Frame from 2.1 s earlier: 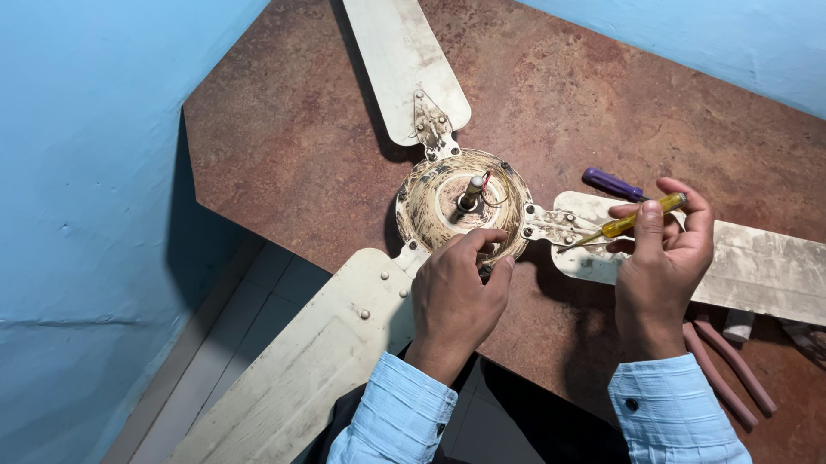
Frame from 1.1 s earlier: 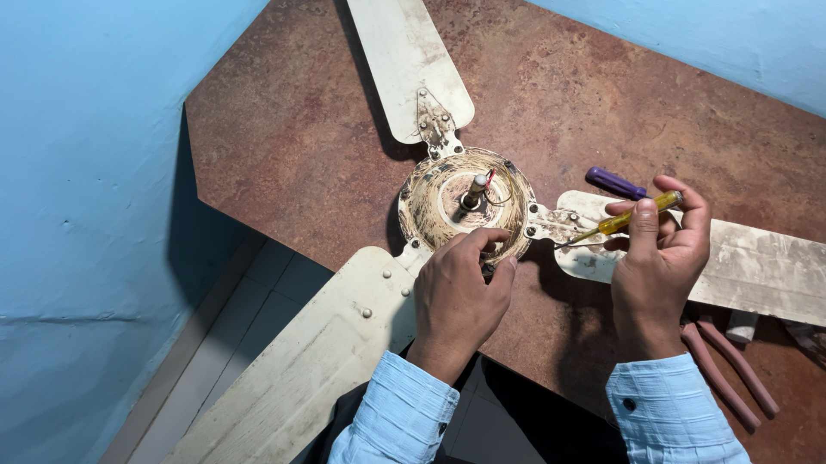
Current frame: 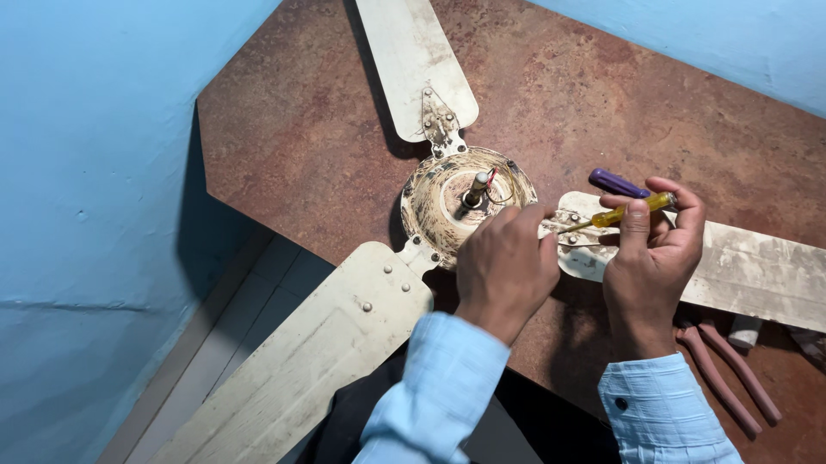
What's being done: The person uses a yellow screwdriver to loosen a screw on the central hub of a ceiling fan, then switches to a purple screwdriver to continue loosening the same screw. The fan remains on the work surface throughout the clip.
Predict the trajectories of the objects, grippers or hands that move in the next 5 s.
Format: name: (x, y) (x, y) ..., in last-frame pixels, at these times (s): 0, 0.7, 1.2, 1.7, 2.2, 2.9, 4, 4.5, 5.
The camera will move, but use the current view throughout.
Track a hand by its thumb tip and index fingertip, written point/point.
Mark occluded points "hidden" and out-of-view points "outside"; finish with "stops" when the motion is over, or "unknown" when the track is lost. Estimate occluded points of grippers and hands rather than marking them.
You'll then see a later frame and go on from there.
yellow screwdriver: (617, 215) (580, 206) (586, 213) (581, 210) stops
left hand: (551, 242)/(544, 219) (508, 274)/(487, 231) (491, 272)/(427, 176) (496, 285)/(420, 179) (497, 282)/(427, 187) stops
right hand: (638, 200)/(650, 184) (592, 190)/(604, 175) (593, 199)/(608, 178) (580, 201)/(600, 176) (572, 204)/(603, 172) (564, 206)/(582, 174) (561, 207)/(580, 171) (559, 209)/(583, 170) (564, 211)/(586, 165)

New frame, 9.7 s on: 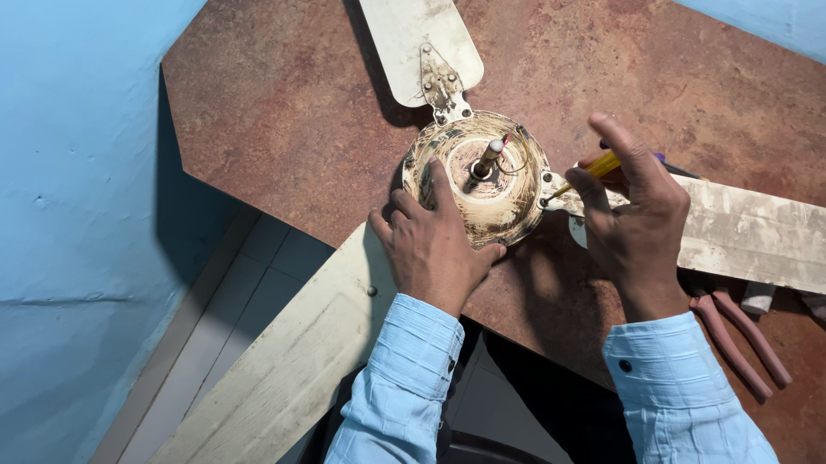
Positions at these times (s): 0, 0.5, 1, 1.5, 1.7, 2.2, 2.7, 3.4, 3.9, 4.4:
yellow screwdriver: (589, 173) (585, 174) (586, 177) (586, 181) (588, 183) (652, 175) (567, 267) (567, 275) stops
purple screwdriver: (661, 160) (661, 160) (661, 160) (661, 160) (661, 160) (661, 160) (661, 160) (658, 162) (645, 109) (644, 171)
right hand: (566, 176)/(593, 121) (574, 176)/(589, 143) (579, 167)/(598, 144) (580, 165)/(601, 151) (582, 166)/(606, 153) (650, 162)/(716, 138) (565, 271)/(547, 243) (640, 138)/(656, 111) (632, 126)/(632, 104) (687, 157)/(734, 129)

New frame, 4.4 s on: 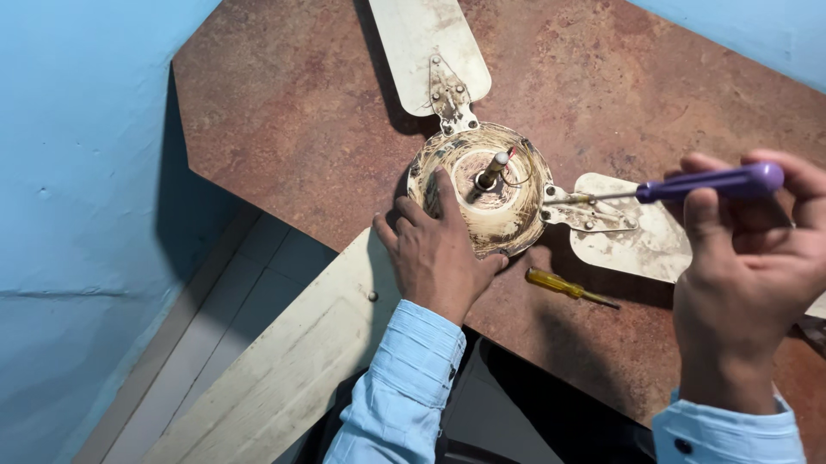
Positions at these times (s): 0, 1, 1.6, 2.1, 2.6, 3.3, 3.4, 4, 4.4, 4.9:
purple screwdriver: (658, 191) (657, 186) (647, 181) (650, 177) (646, 179) (641, 179) (642, 186) (640, 177) (633, 177) (610, 171)
right hand: (699, 177)/(748, 152) (689, 173)/(735, 138) (672, 164)/(725, 121) (685, 170)/(739, 124) (678, 171)/(731, 122) (705, 160)/(702, 150) (725, 128)/(685, 152) (785, 89)/(740, 176) (781, 119)/(696, 166) (679, 92)/(657, 171)

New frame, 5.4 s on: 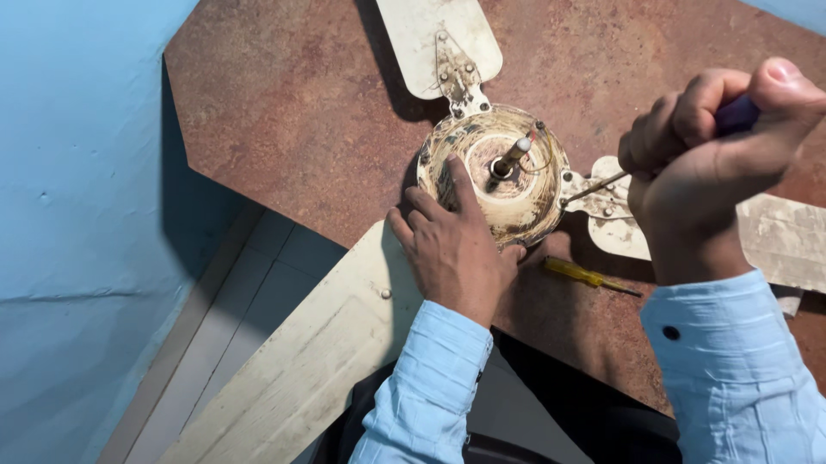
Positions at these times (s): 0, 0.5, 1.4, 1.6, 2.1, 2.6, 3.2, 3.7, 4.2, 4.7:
purple screwdriver: (645, 164) (656, 168) (705, 220) (679, 211) (769, 203) (766, 204) hidden hidden (641, 197) (641, 196)
right hand: (791, 91)/(706, 162) (804, 102)/(707, 169) outside/(773, 219) outside/(769, 208) outside/(812, 212) outside/(810, 212) unknown

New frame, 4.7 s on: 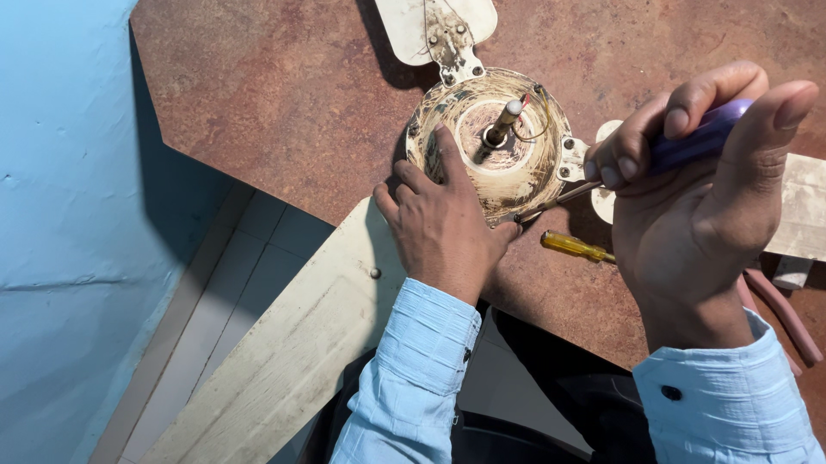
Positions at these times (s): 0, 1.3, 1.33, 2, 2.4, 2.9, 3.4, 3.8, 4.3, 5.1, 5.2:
purple screwdriver: (635, 165) (627, 167) (627, 167) (615, 177) (614, 179) (614, 180) (613, 186) (617, 175) (620, 179) (619, 184) (616, 188)
right hand: (796, 151)/(679, 172) (781, 142)/(663, 155) (778, 140)/(663, 156) (740, 126)/(651, 184) (751, 116)/(655, 191) (720, 135)/(654, 162) (783, 140)/(643, 216) (731, 141)/(644, 171) (728, 139)/(640, 182) (732, 143)/(650, 171) (756, 144)/(642, 194)

